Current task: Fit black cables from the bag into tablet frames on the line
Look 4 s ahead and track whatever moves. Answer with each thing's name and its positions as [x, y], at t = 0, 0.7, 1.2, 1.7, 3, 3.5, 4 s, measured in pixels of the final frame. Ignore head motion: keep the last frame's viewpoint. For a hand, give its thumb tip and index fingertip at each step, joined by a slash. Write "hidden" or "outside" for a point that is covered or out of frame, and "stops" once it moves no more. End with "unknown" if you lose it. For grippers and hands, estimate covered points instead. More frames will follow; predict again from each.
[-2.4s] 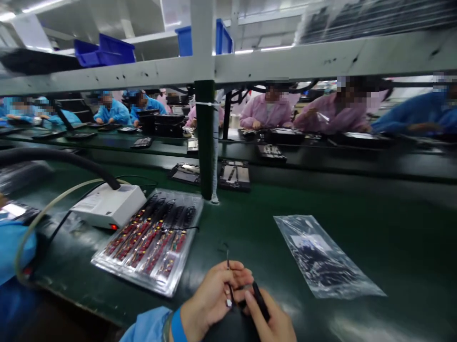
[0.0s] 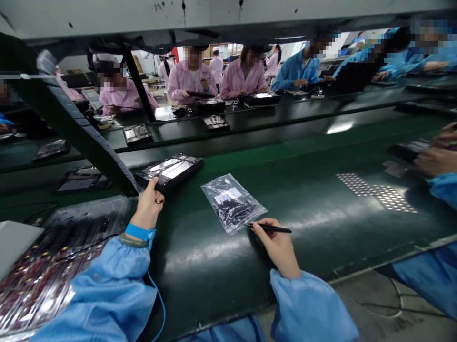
black tweezers: [270, 228] [287, 231] [249, 237] [190, 246] [200, 242] [206, 239] [173, 271]
black tablet frame with silver panel: [170, 171] [180, 228] [181, 300] [166, 298] stops
thin black flex cable: hidden hidden [112, 286] [156, 264] [154, 259] [155, 258] [160, 283]
left hand: [158, 178]/[149, 191] [136, 252]/[130, 250] [133, 295]/[142, 279] [171, 281]/[174, 276] [160, 263]/[169, 271] [161, 266]/[169, 274] [156, 279]/[157, 270]
right hand: [254, 225]/[258, 224] [271, 224]/[273, 225] [233, 235]/[238, 236] [175, 249]/[186, 253] [184, 241]/[194, 243] [193, 236]/[194, 239] [162, 268]/[159, 273]

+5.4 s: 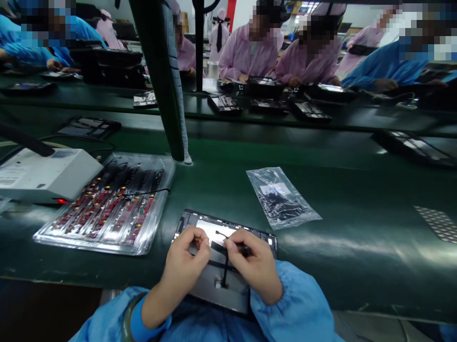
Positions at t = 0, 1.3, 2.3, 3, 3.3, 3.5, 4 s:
black tweezers: [234, 249] [265, 237] [228, 251] [239, 262] stops
thin black flex cable: [226, 258] [250, 220] hidden [238, 229] stops
right hand: [228, 242]/[228, 251] [258, 227]/[252, 218] [239, 237]/[230, 230] [255, 250]/[240, 238] [253, 248]/[242, 238] stops

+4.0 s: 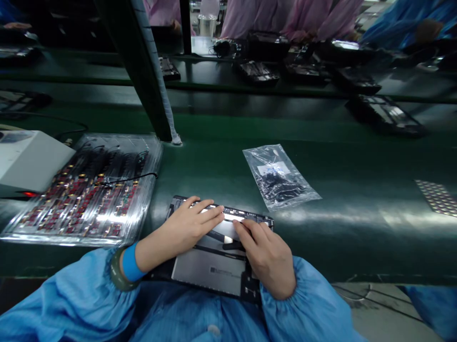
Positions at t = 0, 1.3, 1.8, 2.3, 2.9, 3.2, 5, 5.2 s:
black tweezers: [233, 246] [251, 247] [251, 235] [247, 236] [247, 231] [246, 231] [288, 277] [291, 289]
black tablet frame with silver panel: [212, 249] [212, 249] [212, 249] [212, 249] [212, 249] [212, 249] hidden [138, 216]
thin black flex cable: [231, 218] [233, 226] [231, 226] [230, 227] [230, 226] [231, 226] hidden hidden
left hand: [207, 223]/[223, 217] [211, 228]/[232, 227] stops
right hand: [246, 232]/[235, 222] [251, 238]/[250, 225] [249, 229]/[250, 232] [251, 232]/[249, 239] [254, 229]/[250, 235] [253, 228]/[250, 234] [279, 288]/[255, 236] [293, 311]/[254, 244]

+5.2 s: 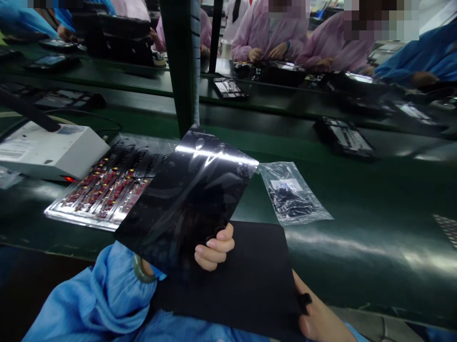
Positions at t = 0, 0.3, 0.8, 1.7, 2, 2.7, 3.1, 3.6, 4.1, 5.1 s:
black tweezers: [305, 300] [310, 300] [295, 231] [279, 160] [230, 201] [236, 203] [240, 203] [214, 218] [117, 292] [190, 244]
black tablet frame with silver panel: [187, 203] [186, 204] [249, 274] [224, 115] stops
thin black flex cable: [159, 176] [159, 176] [159, 176] [159, 176] [159, 176] [189, 178] [228, 203] [212, 200] hidden [202, 199]
left hand: [223, 232]/[218, 237] [226, 232]/[219, 236] [223, 209]/[216, 222] [203, 198]/[206, 195] [203, 199]/[207, 195] [176, 190]/[179, 192] [227, 215]/[222, 226] [210, 215]/[216, 217] unknown
right hand: [308, 318]/[266, 253] [305, 314]/[262, 262] unknown

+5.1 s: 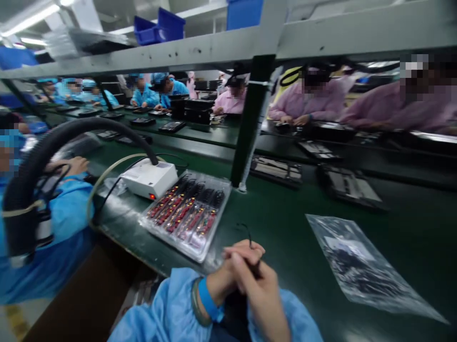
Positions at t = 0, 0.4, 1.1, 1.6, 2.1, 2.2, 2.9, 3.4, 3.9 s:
black tweezers: [253, 269] outside outside outside [322, 277] [319, 275] [333, 285] [343, 302] [338, 294]
thin black flex cable: [248, 236] [259, 241] [259, 236] [265, 238] [273, 246] [271, 244] [283, 261] [279, 260] [306, 280]
left hand: [270, 253]/[263, 255] [277, 257]/[267, 259] [275, 254]/[265, 251] [281, 258]/[271, 258] [289, 277]/[288, 268] [286, 272]/[285, 266] [284, 268]/[288, 268] [283, 269]/[288, 268] [284, 276]/[288, 269]
right hand: [231, 254]/[225, 254] outside [405, 308]/[406, 313] [421, 319]/[422, 325] [319, 268]/[315, 272] [314, 266]/[310, 270] [319, 272]/[322, 278] [305, 279]/[320, 282] [306, 273]/[318, 281]

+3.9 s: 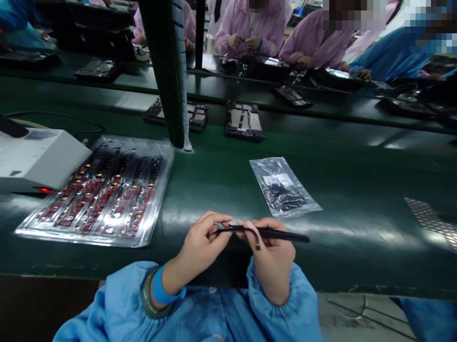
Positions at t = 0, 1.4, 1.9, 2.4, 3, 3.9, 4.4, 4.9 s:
black tweezers: [268, 233] [311, 234] [310, 233] [311, 232] [346, 241] [250, 210] [229, 220] [193, 268]
black tablet frame with silver panel: [244, 121] [244, 121] [239, 117] [235, 115] [231, 167] [224, 260] stops
thin black flex cable: [244, 230] [210, 191] hidden hidden hidden [205, 213] [209, 227] [192, 234]
left hand: [227, 231]/[231, 222] [225, 205]/[226, 196] unknown
right hand: [244, 224]/[254, 226] [308, 227]/[304, 227] [310, 226]/[303, 228] [310, 225]/[302, 225] [348, 236]/[343, 236] [235, 210]/[239, 211] [209, 220]/[205, 222] [197, 247]/[190, 246]

